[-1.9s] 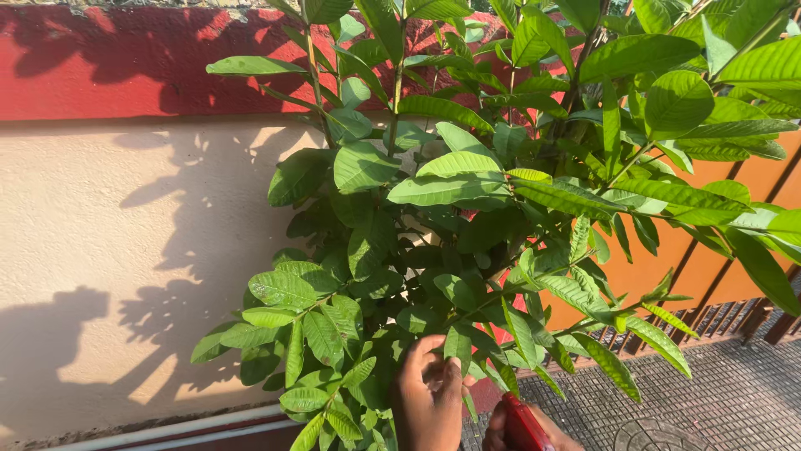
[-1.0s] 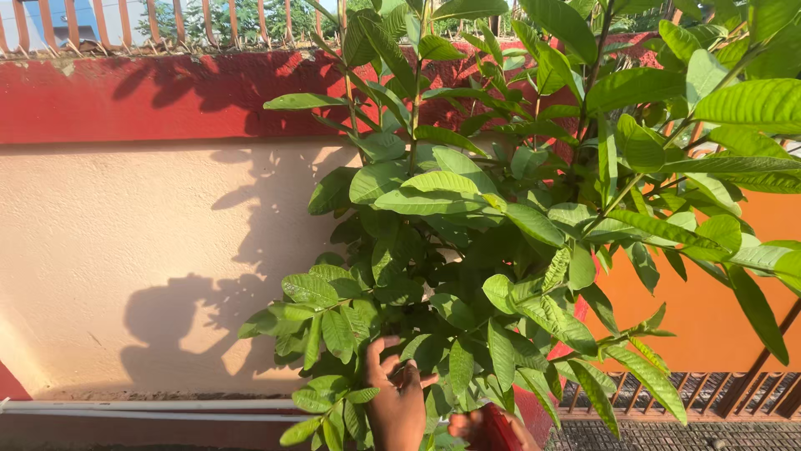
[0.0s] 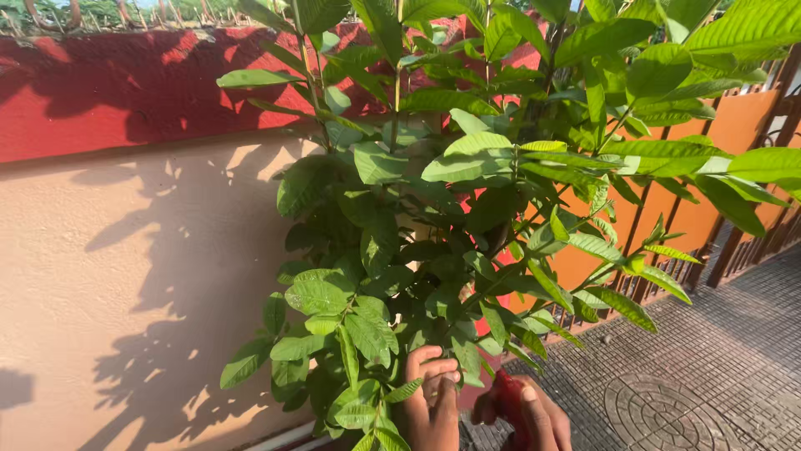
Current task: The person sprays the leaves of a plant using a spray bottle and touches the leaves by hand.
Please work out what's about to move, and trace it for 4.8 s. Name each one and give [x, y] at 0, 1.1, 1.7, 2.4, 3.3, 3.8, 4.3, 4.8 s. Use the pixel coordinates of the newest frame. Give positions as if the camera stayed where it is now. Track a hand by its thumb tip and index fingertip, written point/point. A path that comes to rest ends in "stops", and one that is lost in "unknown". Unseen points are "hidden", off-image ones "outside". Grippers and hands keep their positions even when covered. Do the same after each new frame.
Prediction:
amber spray bottle with red trigger head: [513, 413] [582, 426] [512, 405] [473, 425] [444, 415] [427, 383] [418, 383] [389, 411]
left hand: [448, 382]/[439, 357] [536, 415]/[523, 397] [532, 424]/[511, 352] [471, 344]/[486, 349] [452, 353]/[443, 360] [449, 367]/[441, 363] [441, 378]/[434, 373] [412, 400]/[400, 386]
right hand: [534, 405]/[497, 393] [601, 398]/[570, 391] [553, 366]/[532, 338] [522, 408]/[492, 450] unknown

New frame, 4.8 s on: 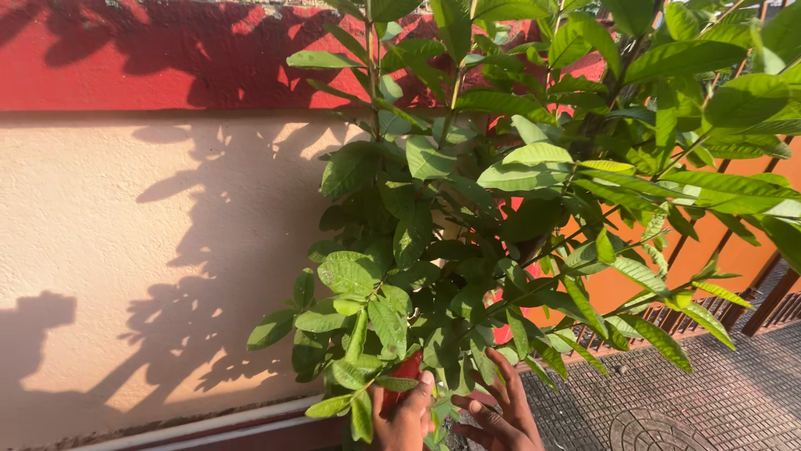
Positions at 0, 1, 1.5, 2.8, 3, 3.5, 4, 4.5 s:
amber spray bottle with red trigger head: [403, 382] [327, 390] [348, 382] [337, 372] [354, 384] [355, 399] [347, 422] [344, 410]
left hand: [427, 376]/[416, 361] [346, 379]/[348, 370] [367, 387]/[362, 367] [359, 376]/[345, 341] [381, 384]/[381, 343] [317, 322]/[329, 319] [301, 329]/[323, 324] [308, 347]/[330, 327]
right hand: [473, 397]/[490, 349] [465, 362]/[444, 341] [464, 361]/[435, 350] [386, 393]/[379, 382] [391, 387]/[384, 375] [373, 377]/[385, 360] [356, 387]/[368, 377] [345, 389]/[361, 384]

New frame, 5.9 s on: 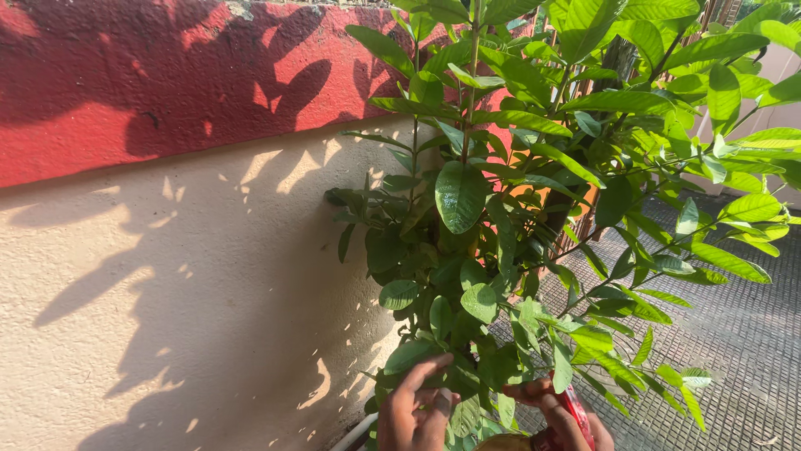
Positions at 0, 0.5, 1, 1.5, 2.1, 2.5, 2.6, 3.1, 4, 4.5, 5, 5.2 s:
amber spray bottle with red trigger head: [551, 435] outside outside [546, 441] outside [579, 449] [588, 436] [692, 340] [638, 219] [668, 212] [757, 187] [773, 196]
left hand: [432, 396]/[443, 359] [374, 422]/[376, 411] [449, 436]/[438, 406] [473, 417]/[467, 394] [496, 377]/[485, 357] [538, 370]/[533, 351] [543, 369]/[538, 350] [613, 263]/[607, 250] [589, 137]/[591, 118] [627, 137]/[594, 125] [660, 111]/[640, 114] [687, 113]/[666, 95]
right hand: [552, 406]/[540, 398] [554, 429]/[539, 421] [542, 447]/[534, 437] [532, 425]/[525, 410] [525, 397]/[520, 380] [591, 385]/[573, 370] [606, 378]/[586, 368] [689, 241]/[661, 256] [646, 110]/[627, 124] [675, 99]/[653, 108] [766, 72]/[748, 99] [774, 79]/[759, 112]

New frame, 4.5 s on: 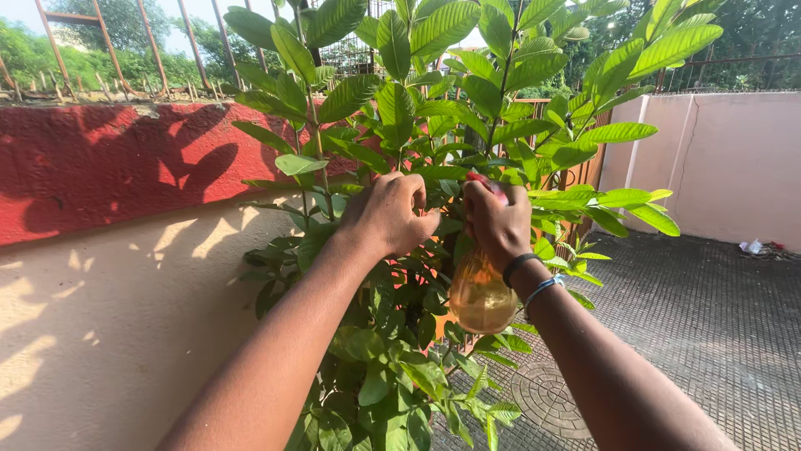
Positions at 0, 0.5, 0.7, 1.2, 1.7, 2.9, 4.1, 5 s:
amber spray bottle with red trigger head: [484, 269] [551, 244] [574, 250] [562, 230] [558, 212] [559, 198] [571, 181] [566, 190]
left hand: [433, 217]/[414, 208] [467, 193]/[456, 195] [497, 191]/[484, 178] [523, 188]/[503, 147] [535, 158]/[523, 132] [541, 136]/[512, 85] [514, 129]/[493, 113] [538, 130]/[522, 100]
right hand: [470, 186]/[463, 191] [534, 163]/[529, 181] [550, 165]/[548, 188] [555, 155]/[544, 173] [564, 134]/[543, 149] [562, 127]/[545, 138] [564, 107]/[547, 129] [556, 123]/[548, 145]

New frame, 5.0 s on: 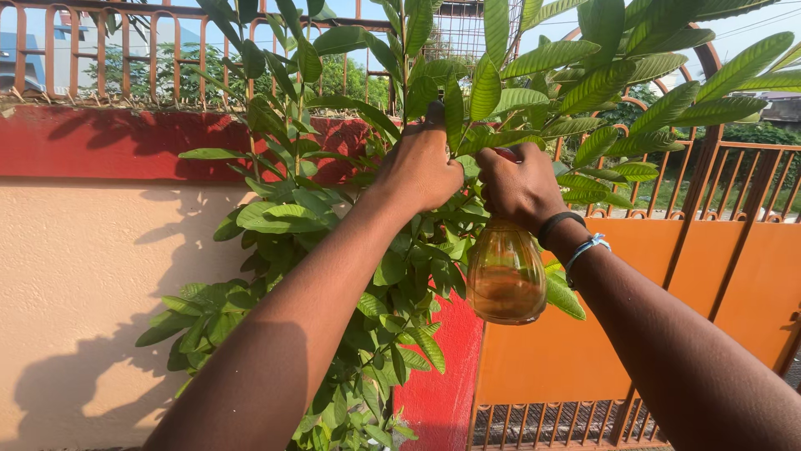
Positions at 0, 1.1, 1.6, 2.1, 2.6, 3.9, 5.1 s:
amber spray bottle with red trigger head: [506, 248] [509, 226] [509, 243] [517, 260] [509, 257] [485, 257] [476, 268]
left hand: [448, 160]/[438, 124] [440, 163]/[428, 126] [438, 170]/[427, 129] [439, 170]/[426, 132] [434, 171]/[421, 133] [502, 211]/[481, 170] [474, 196]/[477, 198]
right hand: [483, 153]/[486, 182] [510, 146]/[505, 156] [477, 155]/[470, 179] [487, 173]/[489, 205] [486, 158]/[483, 191] [491, 154]/[479, 170] [524, 213]/[516, 214]

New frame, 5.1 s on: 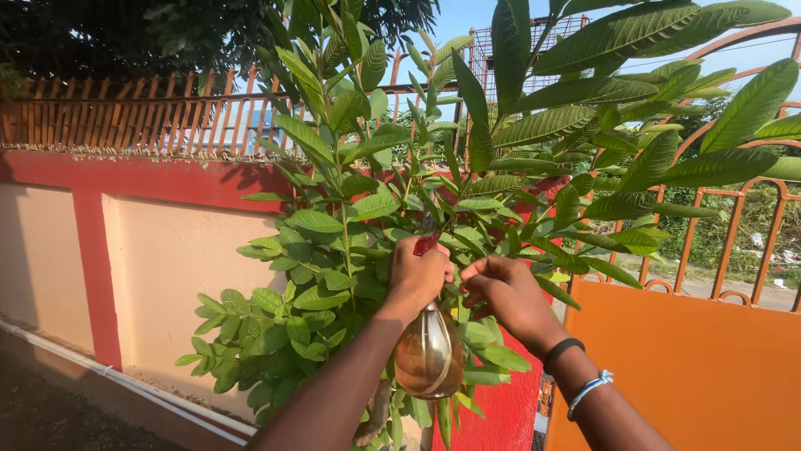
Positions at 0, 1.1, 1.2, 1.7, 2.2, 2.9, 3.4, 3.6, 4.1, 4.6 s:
amber spray bottle with red trigger head: [428, 328] [393, 261] [385, 248] [405, 252] [397, 248] [405, 240] [402, 235] [400, 235] [397, 240] [404, 228]
left hand: [441, 253]/[446, 255] [415, 196]/[418, 197] [409, 183]/[414, 186] [422, 188]/[423, 197] [415, 179]/[418, 191] [440, 160]/[434, 176] [433, 150]/[429, 176] [439, 157]/[432, 181] [433, 156]/[427, 184] [427, 144]/[427, 167]
right hand: [472, 280]/[467, 279] [440, 184]/[446, 183] [431, 203]/[443, 186] [424, 201]/[451, 176] [417, 202]/[448, 179] [419, 197]/[428, 197] [422, 194]/[427, 197] [425, 191]/[427, 196] [430, 192]/[427, 199] [423, 191]/[434, 177]

